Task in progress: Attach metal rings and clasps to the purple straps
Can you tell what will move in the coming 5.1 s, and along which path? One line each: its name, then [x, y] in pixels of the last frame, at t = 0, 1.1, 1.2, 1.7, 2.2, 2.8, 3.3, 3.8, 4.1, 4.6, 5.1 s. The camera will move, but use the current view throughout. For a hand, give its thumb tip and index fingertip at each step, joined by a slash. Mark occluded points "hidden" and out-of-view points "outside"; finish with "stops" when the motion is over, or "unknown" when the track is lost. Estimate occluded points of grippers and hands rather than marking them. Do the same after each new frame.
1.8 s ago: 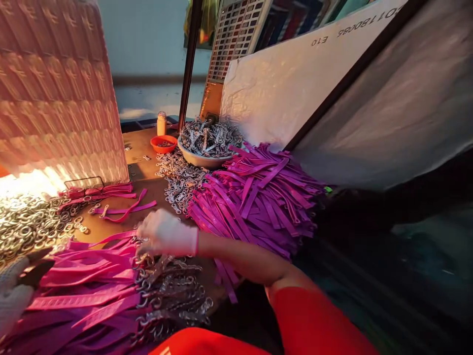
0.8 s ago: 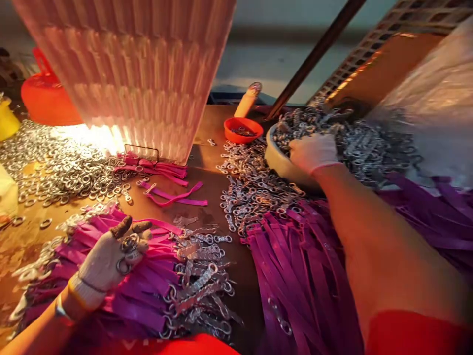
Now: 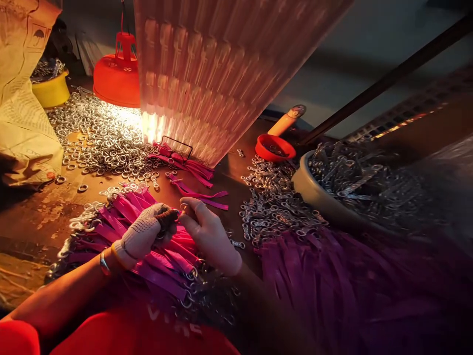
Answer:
purple strap: [196, 194] [194, 183] [194, 182] [194, 212] [184, 196] [177, 198] [172, 201] stops
metal clasp with flat tag: [181, 210] [213, 222] [214, 221] [202, 208] [190, 208] [209, 207] [224, 222] stops
metal clasp with flat tag: hidden hidden hidden hidden hidden hidden [405, 153] [278, 164] [181, 210] [176, 211] [180, 219]
handful of metal rings: [166, 225] hidden hidden [192, 216] [178, 215] hidden hidden [161, 216] [151, 224] hidden hidden
left hand: [176, 214]/[174, 225] [232, 197]/[231, 190] [233, 197]/[231, 193] [207, 212]/[201, 218] [194, 216]/[184, 223] [159, 207]/[163, 209] unknown
right hand: [181, 216]/[179, 202] [229, 232]/[226, 220] [229, 232]/[226, 220] [216, 215]/[209, 208] [197, 217]/[195, 205] [188, 229]/[200, 223] [401, 145]/[402, 149] [284, 161]/[271, 158] [187, 208]/[180, 205] [177, 211]/[177, 202] [184, 222]/[179, 226]

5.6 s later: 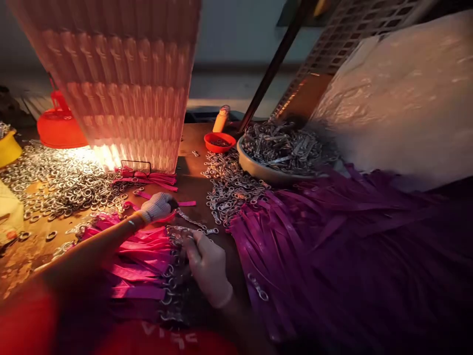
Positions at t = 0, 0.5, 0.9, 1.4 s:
purple strap: [176, 204] [156, 203] [153, 222] [145, 223]
metal clasp with flat tag: [183, 234] [180, 230] [161, 222] [157, 225]
left hand: [174, 208]/[176, 211] [187, 208]/[185, 211] [154, 227]/[149, 235] [145, 239]/[149, 240]
right hand: [186, 237]/[182, 236] [187, 236]/[180, 227] [163, 227]/[159, 221] [159, 229]/[154, 219]

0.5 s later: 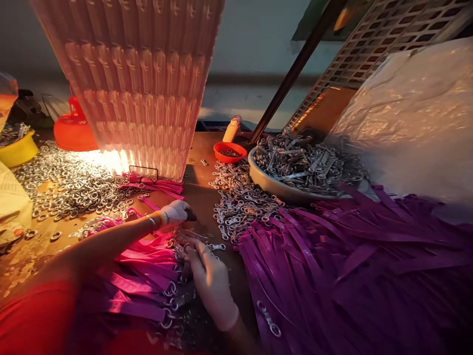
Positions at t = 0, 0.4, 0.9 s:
purple strap: [161, 210] [157, 230] [149, 230]
metal clasp with flat tag: [185, 243] [165, 231] [160, 234]
left hand: [193, 218]/[190, 221] [157, 237]/[152, 244] [147, 248]/[152, 250]
right hand: [191, 249]/[185, 239] [166, 237]/[163, 229] [163, 239]/[158, 227]

